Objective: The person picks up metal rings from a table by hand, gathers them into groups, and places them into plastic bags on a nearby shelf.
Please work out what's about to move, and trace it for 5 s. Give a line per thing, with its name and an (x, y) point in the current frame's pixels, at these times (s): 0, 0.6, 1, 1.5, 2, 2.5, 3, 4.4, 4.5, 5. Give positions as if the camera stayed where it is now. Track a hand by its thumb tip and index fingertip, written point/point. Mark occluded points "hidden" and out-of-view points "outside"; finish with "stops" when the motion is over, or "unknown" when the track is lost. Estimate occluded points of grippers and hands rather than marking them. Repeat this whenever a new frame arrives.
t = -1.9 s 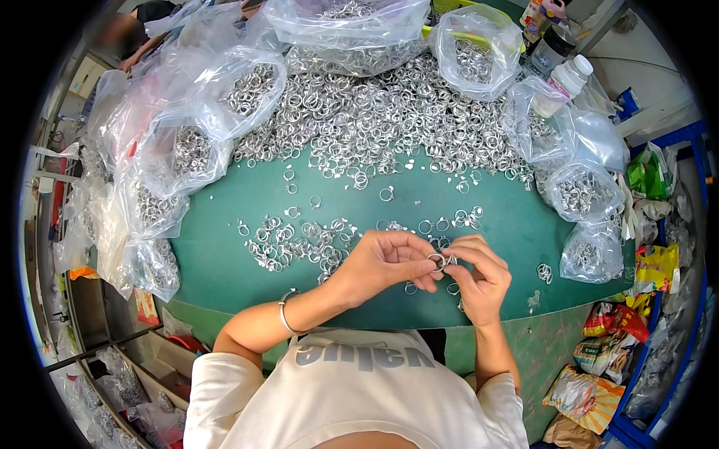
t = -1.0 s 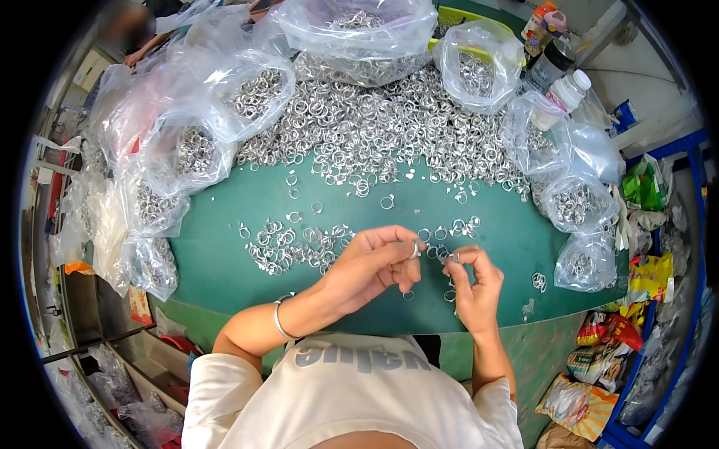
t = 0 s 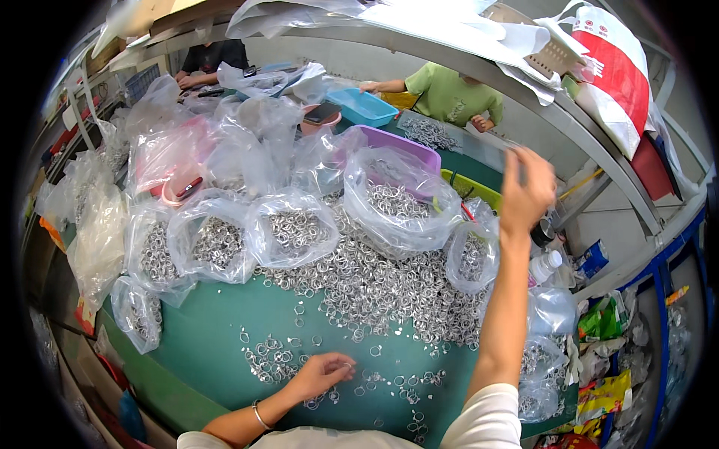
left hand: (349, 368)/(355, 363) (342, 371)/(349, 364) (366, 360)/(371, 357) (379, 371)/(388, 364) (360, 367)/(365, 365) (330, 336)/(336, 335) (335, 325)/(345, 304) (405, 366)/(416, 358) (409, 375)/(419, 366) (404, 389)/(413, 379)
right hand: (513, 153)/(520, 146) (444, 371)/(447, 363) (415, 377)/(417, 369) (413, 390)/(416, 379) (413, 385)/(412, 379) (427, 381)/(422, 373) (438, 382)/(433, 386) (439, 386)/(445, 381) (445, 384)/(446, 386) (444, 375)/(448, 370)

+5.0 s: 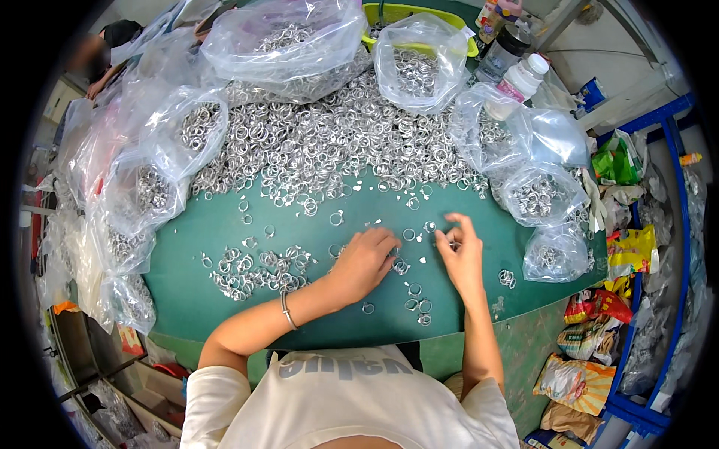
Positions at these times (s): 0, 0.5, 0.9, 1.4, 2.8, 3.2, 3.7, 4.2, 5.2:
left hand: (392, 260)/(398, 245) (380, 272)/(390, 256) (394, 305)/(402, 287) (375, 270)/(381, 255) (391, 283)/(398, 277) (389, 290)/(399, 277) (381, 294)/(389, 273) (371, 304)/(377, 292) (199, 284)/(188, 278)
right hand: (439, 231)/(443, 224) (430, 250)/(432, 253) (426, 300)/(419, 285) (407, 277)/(410, 267) (467, 74)/(472, 55) (453, 273)/(452, 261) (437, 297)/(438, 281) (412, 290)/(413, 278) (436, 265)/(435, 259)

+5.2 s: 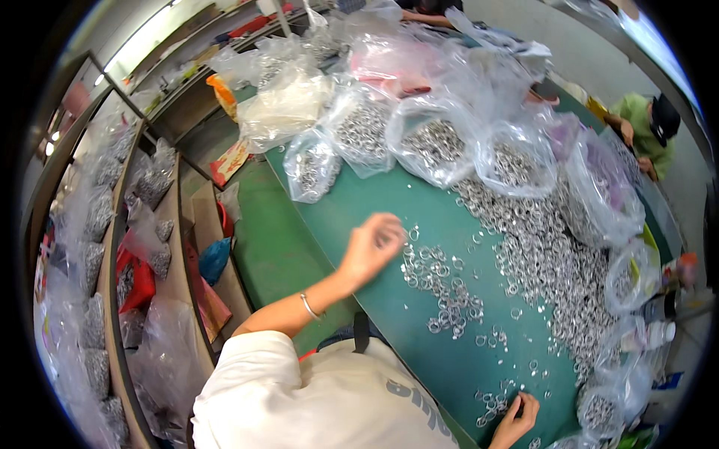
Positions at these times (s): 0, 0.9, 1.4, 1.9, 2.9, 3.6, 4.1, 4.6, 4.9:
small bunch of silver rings: hidden hidden hidden (469, 322) (687, 231) hidden hidden hidden hidden
small bunch of silver rings: hidden hidden hidden hidden hidden hidden hidden (493, 319) (479, 326)
left hand: (398, 238)/(395, 224) (425, 411)/(439, 412) (454, 288)/(460, 276) (442, 302)/(444, 299) (447, 295)/(456, 285) (445, 282)/(455, 268) (446, 276)/(458, 260) (454, 271)/(460, 266) (454, 285)/(461, 283)
right hand: (520, 395)/(522, 392) (501, 418)/(512, 405) (482, 324)/(489, 310) (465, 329)/(467, 320) (682, 225)/(692, 218) (637, 301)/(645, 294) (476, 286)/(480, 278) (494, 324)/(498, 317) (477, 330)/(482, 317)

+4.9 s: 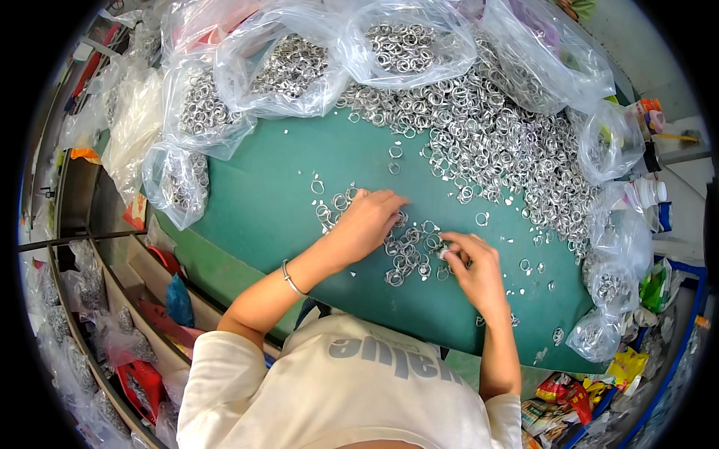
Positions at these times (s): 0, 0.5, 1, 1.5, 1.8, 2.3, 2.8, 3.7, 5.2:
small bunch of silver rings: (445, 251) (435, 253) (467, 260) (450, 244) (491, 269) (472, 259) (489, 283) hidden hidden
left hand: (395, 217)/(402, 212) (389, 217)/(399, 214) (386, 234)/(404, 228) (400, 234)/(407, 224) (412, 235)/(414, 227) (439, 247)/(446, 239) (461, 256)/(466, 249) (434, 270)/(438, 258) (465, 300)/(483, 290)
right hand: (446, 257)/(444, 241) (444, 256)/(441, 247) (469, 255)/(463, 237) (448, 253)/(451, 245) (502, 255)/(491, 266) (473, 262)/(478, 255) (477, 275)/(483, 266) (455, 269)/(461, 260) (580, 333)/(576, 327)

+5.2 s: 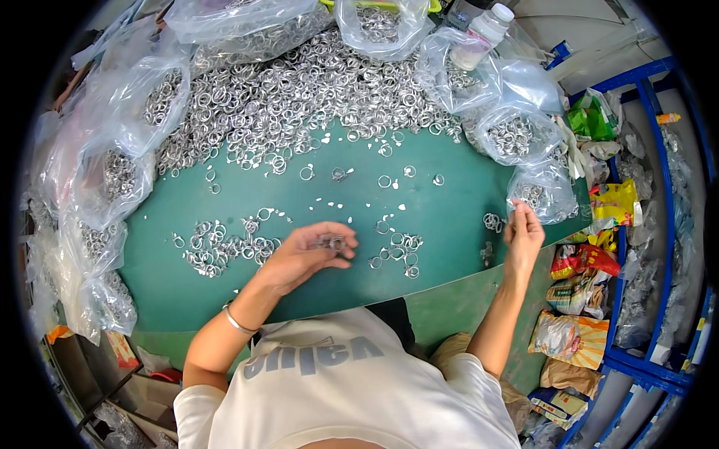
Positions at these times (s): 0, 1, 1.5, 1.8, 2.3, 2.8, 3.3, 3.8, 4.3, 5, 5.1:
handful of silver rings: (400, 251) (386, 261) (364, 264) (352, 269) (336, 299) (319, 333) (265, 332) (266, 317) (272, 314) (263, 298) (266, 296)
left hand: (340, 254)/(353, 234) (378, 266)/(383, 231) (333, 298)/(340, 277) (330, 322)/(347, 314) (329, 283)/(361, 287) (332, 298)/(356, 302) (275, 293)/(286, 307) (277, 283)/(295, 289) (283, 280)/(301, 291) (265, 264)/(287, 260) (269, 261)/(289, 262)
right hand: (518, 205)/(510, 202) (388, 275)/(396, 242) (359, 284)/(355, 250) (353, 280)/(345, 258) (342, 309)/(326, 293) (347, 333)/(338, 331) (320, 276)/(312, 271) (307, 252)/(308, 237) (321, 247)/(314, 232) (334, 240)/(329, 229) (340, 235)/(333, 226)

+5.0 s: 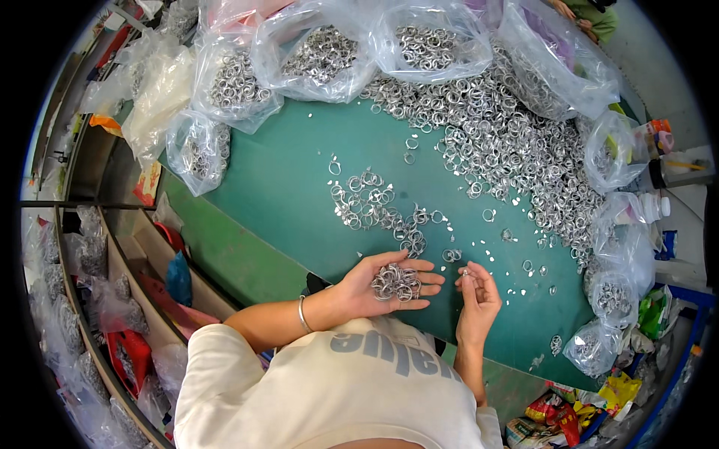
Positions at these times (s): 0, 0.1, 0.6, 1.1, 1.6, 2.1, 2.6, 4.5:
handful of silver rings: (395, 283) (397, 282) (471, 123) hidden hidden hidden hidden hidden
silver metal ring: (464, 272) (471, 274) (468, 272) (487, 259) (368, 257) hidden hidden hidden
left hand: (405, 252)/(428, 266) (409, 252)/(426, 267) (482, 89)/(499, 102) (584, 100)/(590, 91) (363, 274)/(363, 262) (121, 446)/(119, 446) unknown
right hand: (466, 276)/(467, 265) (473, 277)/(471, 265) (474, 275)/(468, 266) (484, 270)/(483, 258) (381, 258)/(374, 247) (334, 269)/(324, 261) (331, 278)/(328, 272) (380, 272)/(374, 255)

